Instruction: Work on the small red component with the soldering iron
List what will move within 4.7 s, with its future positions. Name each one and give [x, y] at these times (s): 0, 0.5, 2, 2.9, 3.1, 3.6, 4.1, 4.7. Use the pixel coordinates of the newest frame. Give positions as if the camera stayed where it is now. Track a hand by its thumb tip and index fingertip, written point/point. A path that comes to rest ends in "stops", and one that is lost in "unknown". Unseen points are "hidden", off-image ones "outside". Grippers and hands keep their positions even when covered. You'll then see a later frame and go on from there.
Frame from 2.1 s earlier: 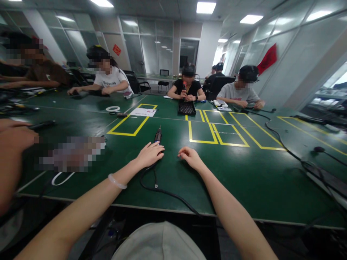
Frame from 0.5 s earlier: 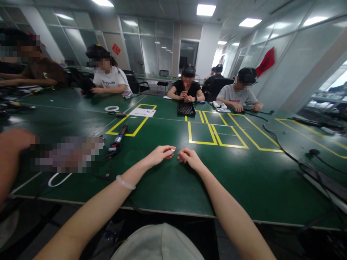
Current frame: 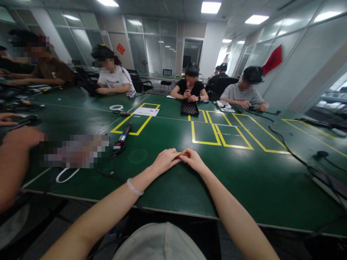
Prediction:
black corded soldering iron with blue label: [122, 139] [122, 139] [122, 139] [122, 139] [122, 139] [122, 139] [127, 137] [163, 143]
small red component: [179, 156] [181, 155] [180, 154] [180, 155] [179, 154] [179, 155] [178, 156] [184, 150]
left hand: [181, 160]/[183, 156] [181, 159]/[180, 158] [180, 157]/[181, 155] [179, 157]/[178, 157] [176, 155]/[177, 156] [138, 151]/[137, 147] [129, 152]/[123, 158] [178, 157]/[172, 161]
right hand: [180, 157]/[182, 156] [181, 157]/[181, 154] [182, 155]/[182, 155] [182, 157]/[181, 154] [182, 157]/[182, 154] [181, 157]/[182, 155] [181, 157]/[181, 155] [186, 152]/[187, 151]

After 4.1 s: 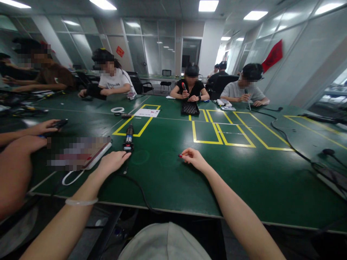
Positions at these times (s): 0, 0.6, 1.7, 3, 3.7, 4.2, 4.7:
black corded soldering iron with blue label: [129, 139] [164, 144] [178, 149] [170, 144] [128, 137] [128, 138] [127, 141]
small red component: [180, 156] [185, 151] [182, 156] [184, 156] [183, 158] [182, 158] [182, 154]
left hand: [131, 154]/[126, 160] [180, 158]/[174, 161] [180, 168]/[172, 173] [177, 156]/[176, 157] [130, 146]/[133, 143] [131, 145]/[128, 144] [180, 149]/[183, 147]
right hand: [182, 158]/[183, 155] [187, 152]/[188, 151] [184, 159]/[183, 156] [188, 156]/[184, 154] [185, 157]/[182, 156] [185, 157]/[182, 157] [184, 153]/[183, 156]

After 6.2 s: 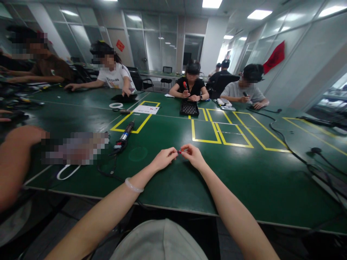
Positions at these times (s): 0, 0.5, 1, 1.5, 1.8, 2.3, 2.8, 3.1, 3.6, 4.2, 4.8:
black corded soldering iron with blue label: [124, 137] [124, 137] [124, 137] [124, 137] [124, 137] [124, 137] [124, 137] [124, 137] [132, 137] [165, 144] [173, 147]
left hand: [178, 154]/[177, 157] [177, 154]/[177, 158] [176, 155]/[176, 158] [176, 155]/[176, 158] [176, 155]/[176, 158] [176, 155]/[176, 158] [152, 141]/[153, 142] [118, 144]/[112, 149] [140, 150]/[134, 152] [176, 161]/[170, 162] [181, 166]/[176, 168]

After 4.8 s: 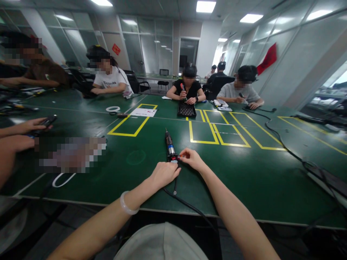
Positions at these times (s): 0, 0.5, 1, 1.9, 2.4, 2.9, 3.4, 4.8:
black corded soldering iron with blue label: [171, 149] [170, 150] [171, 145] [140, 141] [119, 140] stops
left hand: [180, 169]/[175, 170] [180, 168]/[174, 170] [177, 155]/[174, 153] [143, 154]/[149, 149] [123, 151]/[121, 146] [131, 146]/[128, 145] [180, 158]/[180, 156] [175, 158]/[174, 162]

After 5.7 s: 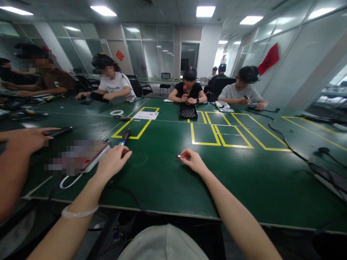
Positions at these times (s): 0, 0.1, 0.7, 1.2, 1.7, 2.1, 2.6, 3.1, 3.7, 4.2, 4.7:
black corded soldering iron with blue label: [123, 143] [123, 143] [128, 144] [161, 149] [173, 152] [173, 152] [171, 148] [167, 148] [125, 145] [113, 147] [114, 147]

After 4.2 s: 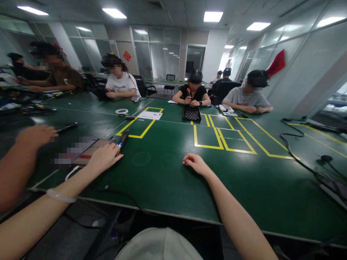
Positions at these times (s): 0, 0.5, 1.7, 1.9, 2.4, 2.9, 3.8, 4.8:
black corded soldering iron with blue label: [120, 144] [121, 145] [121, 145] [121, 145] [121, 145] [121, 145] [121, 145] [166, 149]
left hand: [123, 155]/[118, 153] [127, 149]/[124, 149] [180, 160]/[182, 159] [180, 161]/[181, 159] [181, 162]/[181, 158] [181, 162]/[179, 159] [124, 156]/[121, 156] [177, 165]/[170, 167]

